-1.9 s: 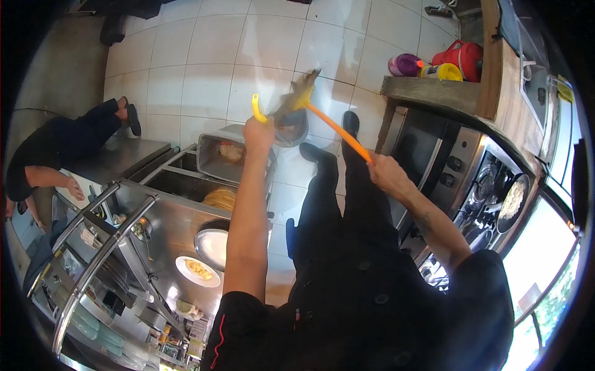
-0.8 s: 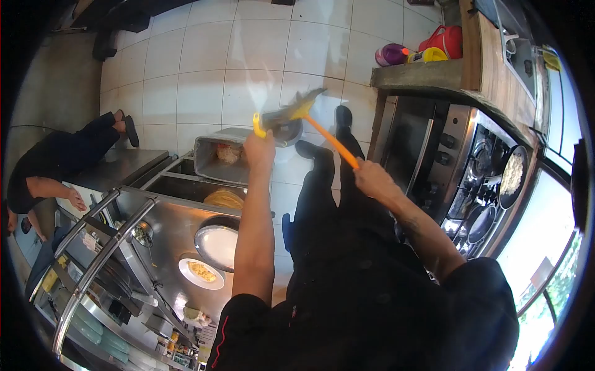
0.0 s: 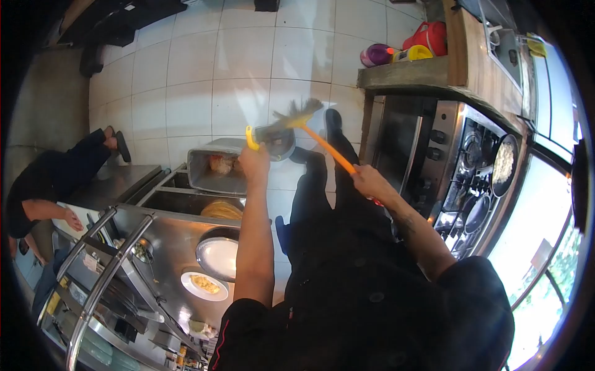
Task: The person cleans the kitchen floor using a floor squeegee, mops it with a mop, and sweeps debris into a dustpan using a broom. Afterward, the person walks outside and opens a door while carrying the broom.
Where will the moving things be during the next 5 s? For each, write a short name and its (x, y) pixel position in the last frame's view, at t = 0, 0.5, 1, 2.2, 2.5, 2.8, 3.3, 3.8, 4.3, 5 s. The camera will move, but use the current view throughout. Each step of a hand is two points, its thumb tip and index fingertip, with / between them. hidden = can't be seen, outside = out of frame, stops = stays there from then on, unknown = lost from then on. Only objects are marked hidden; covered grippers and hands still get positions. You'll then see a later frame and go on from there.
orange-handled broom: (316, 137) (307, 126) (327, 88) (300, 60) (273, 28) (259, 23) (235, 11) outside (211, 1) outside
gray dustpan with long yellow-tipped handle: (278, 144) (285, 135) (276, 131) (242, 132) (200, 109) (143, 148) (148, 189) (162, 141) (158, 139) (130, 133)
left hand: (264, 143)/(258, 147) (279, 136)/(273, 137) (260, 145)/(255, 145) (249, 186)/(247, 186) (261, 222)/(257, 222) (271, 269)/(264, 272) (258, 132)/(240, 133) (234, 43)/(229, 47) (216, 44)/(214, 50) (203, 27)/(189, 29)
right hand: (353, 175)/(356, 174) (311, 171)/(315, 175) (368, 134)/(362, 139) (366, 70)/(367, 77) (321, 16)/(331, 21) (290, 1)/(302, 2) outside outside outside outside

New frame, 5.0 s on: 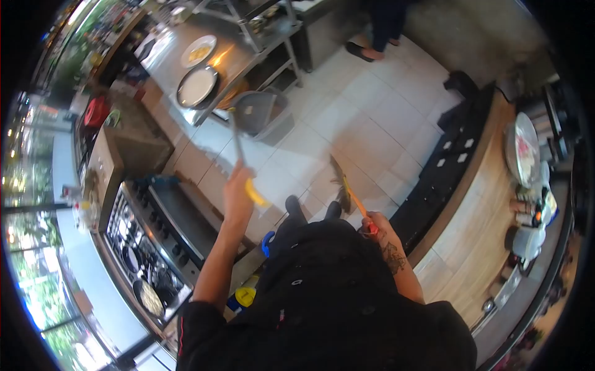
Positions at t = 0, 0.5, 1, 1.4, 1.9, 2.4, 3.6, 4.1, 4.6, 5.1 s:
orange-handled broom: (354, 198) (358, 212) (326, 264) (304, 318) (297, 341) (302, 326) (257, 276) (177, 189) (128, 147) (112, 93)
gray dustpan with long yellow-tipped handle: (251, 111) (312, 134) (330, 191) (326, 242) (345, 302) (342, 319) (326, 319) (326, 319) hidden hidden
left hand: (247, 181)/(253, 176) (267, 149)/(270, 146) (309, 182)/(313, 179) (328, 248)/(332, 245) (356, 316)/(359, 315) (357, 349)/(355, 352) (337, 294)/(337, 292) (239, 259)/(242, 260) (134, 165)/(137, 167) (115, 106)/(118, 107)
right hand: (368, 213)/(366, 217) (351, 233)/(345, 235) (298, 280)/(290, 281) (280, 317)/(274, 311) (279, 333)/(283, 326) (295, 317)/(300, 310) (270, 269)/(277, 265) (190, 199)/(194, 199) (132, 139)/(134, 139) (114, 97)/(116, 97)

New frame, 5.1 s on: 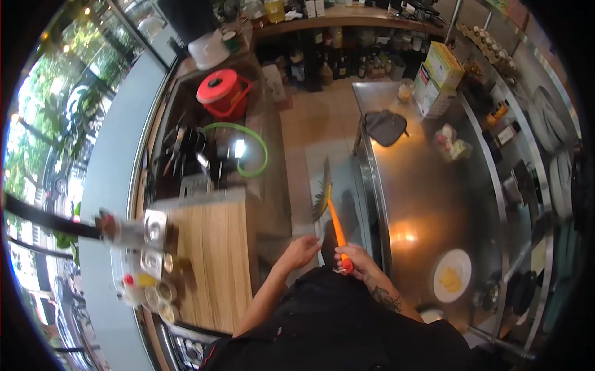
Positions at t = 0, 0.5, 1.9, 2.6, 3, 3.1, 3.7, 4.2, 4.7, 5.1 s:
orange-handled broom: (334, 216) (313, 82) (438, 69) (468, 67) (465, 50) (465, 48) (458, 35) (441, 25) (430, 12) (419, 3)
left hand: (319, 246)/(316, 240) (287, 109)/(286, 112) (393, 40)/(391, 42) (430, 55)/(429, 58) (440, 54)/(438, 54) (442, 56)/(441, 57) (462, 61)/(461, 64) (462, 57)/(461, 60) (452, 38)/(451, 40) (434, 14)/(432, 16)
right hand: (339, 248)/(340, 248) (313, 97)/(314, 99) (435, 64)/(436, 63) (466, 67)/(466, 65) (468, 57)/(467, 58) (471, 55)/(469, 56) (464, 42)/(467, 43) (445, 29)/(446, 29) (438, 17)/(438, 18) (425, 6)/(425, 6)

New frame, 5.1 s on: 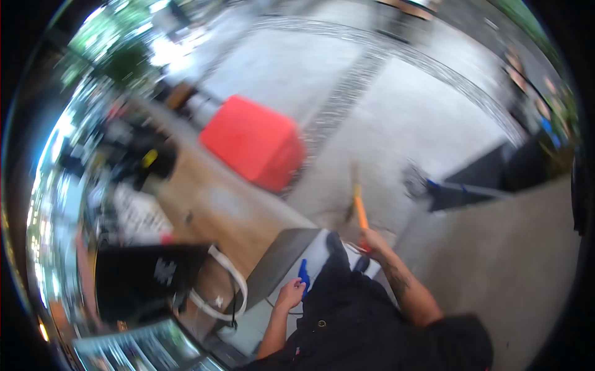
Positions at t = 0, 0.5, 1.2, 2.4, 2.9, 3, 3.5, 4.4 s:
orange-handled broom: (360, 206) (414, 140) (469, 62) (560, 149) (572, 204) (572, 216) hidden hidden
left hand: (305, 285)/(300, 280) (409, 160)/(414, 151) (462, 53)/(460, 54) (544, 101)/(545, 109) unknown
right hand: (361, 231)/(359, 234) (424, 148)/(414, 156) (459, 104)/(458, 108) (561, 143)/(559, 142) (572, 215)/(572, 213) (572, 223)/(571, 222) unknown

